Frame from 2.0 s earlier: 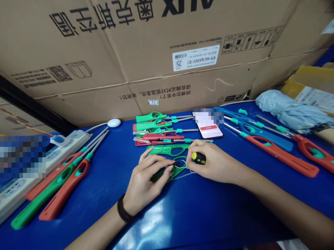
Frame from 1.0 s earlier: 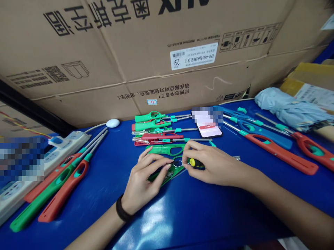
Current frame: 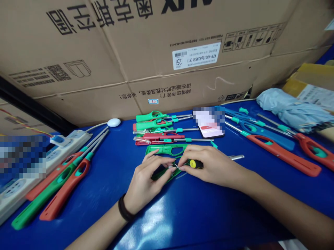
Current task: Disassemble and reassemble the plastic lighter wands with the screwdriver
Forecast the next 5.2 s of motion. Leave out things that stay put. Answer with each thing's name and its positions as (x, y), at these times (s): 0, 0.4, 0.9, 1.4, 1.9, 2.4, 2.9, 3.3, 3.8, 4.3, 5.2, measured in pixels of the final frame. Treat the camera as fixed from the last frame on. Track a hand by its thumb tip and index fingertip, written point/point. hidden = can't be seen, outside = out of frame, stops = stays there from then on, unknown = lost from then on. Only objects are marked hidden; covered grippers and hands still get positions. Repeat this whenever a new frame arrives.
yellow and black screwdriver: (197, 164) (195, 162) (193, 168) (191, 167) (190, 167) (190, 168) (190, 168) (190, 170) (192, 168) (194, 168) (191, 171)
left hand: (174, 171)/(175, 162) (174, 171)/(174, 163) (175, 176)/(173, 168) (176, 188)/(166, 170) (178, 192)/(167, 170) (171, 186)/(161, 178) (170, 180)/(168, 183) (170, 181)/(170, 175) (170, 180)/(172, 174) stops

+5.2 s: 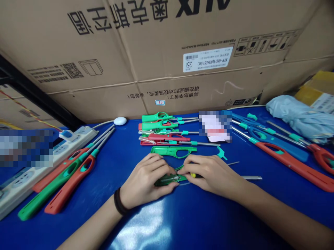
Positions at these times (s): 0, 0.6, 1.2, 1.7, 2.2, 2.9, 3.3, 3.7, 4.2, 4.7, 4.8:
yellow and black screwdriver: (196, 175) (196, 179) (197, 177) (195, 177) (195, 178) (211, 163) (201, 167) (215, 151) (215, 155) (205, 170) (205, 170)
opened green lighter wand: (179, 178) (179, 178) (180, 177) (180, 178) (179, 178) (187, 175) (185, 174) (188, 173) (187, 173) (182, 174) (182, 174)
left hand: (178, 183)/(175, 177) (176, 182)/(174, 177) (177, 182)/(172, 179) (178, 182)/(176, 176) (177, 181)/(172, 179) (182, 179)/(187, 166) (179, 181)/(184, 171) (181, 181)/(186, 169) (179, 182)/(186, 175) (181, 182)/(186, 178) (181, 182)/(185, 179)
right hand: (186, 175)/(180, 176) (187, 178)/(179, 177) (186, 177)/(183, 178) (185, 176)/(179, 177) (186, 177)/(179, 177) (197, 162)/(191, 161) (192, 169)/(190, 170) (201, 155)/(199, 149) (200, 155)/(200, 156) (192, 177)/(189, 173) (191, 177)/(189, 174)

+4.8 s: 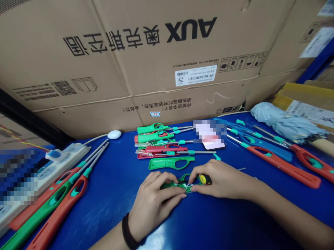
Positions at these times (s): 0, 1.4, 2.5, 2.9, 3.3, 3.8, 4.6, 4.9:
yellow and black screwdriver: (206, 179) (209, 190) (212, 184) (212, 182) (239, 141) (220, 158) (212, 197) (212, 190)
teal plastic trigger piece: (217, 157) (217, 157) (217, 157) (217, 157) (217, 157) (210, 169) (191, 203) (183, 183)
left hand: (184, 195)/(187, 192) (183, 194)/(186, 192) (182, 193)/(188, 195) (181, 193)/(187, 193) (179, 196)/(185, 196) (183, 203)/(182, 183) (198, 212)/(193, 203) (179, 187)/(181, 192)
right hand: (193, 188)/(190, 185) (203, 192)/(193, 198) (203, 189)/(197, 192) (200, 190)/(196, 187) (219, 142)/(221, 145) (212, 162)/(215, 165) (193, 187)/(199, 196) (188, 186)/(184, 182)

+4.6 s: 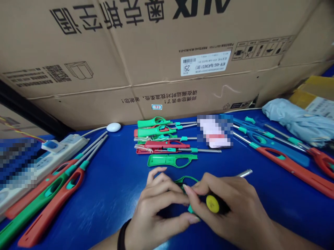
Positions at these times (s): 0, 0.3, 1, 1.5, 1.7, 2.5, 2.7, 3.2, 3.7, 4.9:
yellow and black screwdriver: (217, 204) (218, 197) (218, 193) (213, 192) (213, 190) (214, 194) (213, 193) (216, 189) (219, 190) (212, 190)
opened green lighter wand: (185, 185) (184, 191) stops
teal plastic trigger piece: (192, 209) (184, 185) (190, 186) (190, 189) stops
left hand: (200, 220)/(194, 209) (179, 189)/(181, 195) (177, 185)/(179, 185) (183, 200)/(182, 186) (183, 199)/(183, 187) (183, 198)/(181, 187) (183, 197)/(183, 185) (185, 197)/(183, 187) stops
right hand: (194, 190)/(202, 201) (190, 189)/(186, 185) (203, 191)/(203, 197) (200, 193)/(202, 195) (204, 190)/(201, 192) (203, 191)/(198, 196) (202, 191)/(198, 196) (206, 187)/(202, 191) (208, 189)/(203, 194) (202, 187)/(197, 192)

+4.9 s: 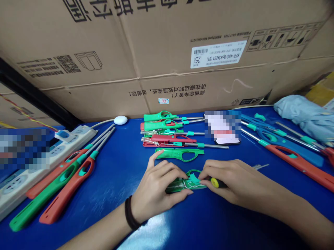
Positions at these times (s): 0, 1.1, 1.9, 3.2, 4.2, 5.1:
yellow and black screwdriver: (219, 183) (213, 203) (228, 178) (216, 196) (215, 190) (221, 193)
left hand: (192, 191)/(189, 181) (192, 189)/(194, 179) (190, 189)/(193, 174) (189, 192)/(187, 176) (190, 192)/(187, 176) (190, 206)/(188, 173)
right hand: (208, 181)/(203, 185) (215, 188)/(202, 189) (211, 180)/(206, 181) (206, 189)/(197, 188) (206, 183)/(200, 188) (204, 189)/(201, 193)

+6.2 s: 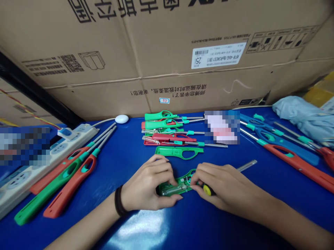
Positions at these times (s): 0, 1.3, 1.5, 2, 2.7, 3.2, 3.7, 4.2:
yellow and black screwdriver: (210, 190) (209, 191) (209, 191) (209, 191) (209, 192) (210, 192) (214, 190) (219, 192)

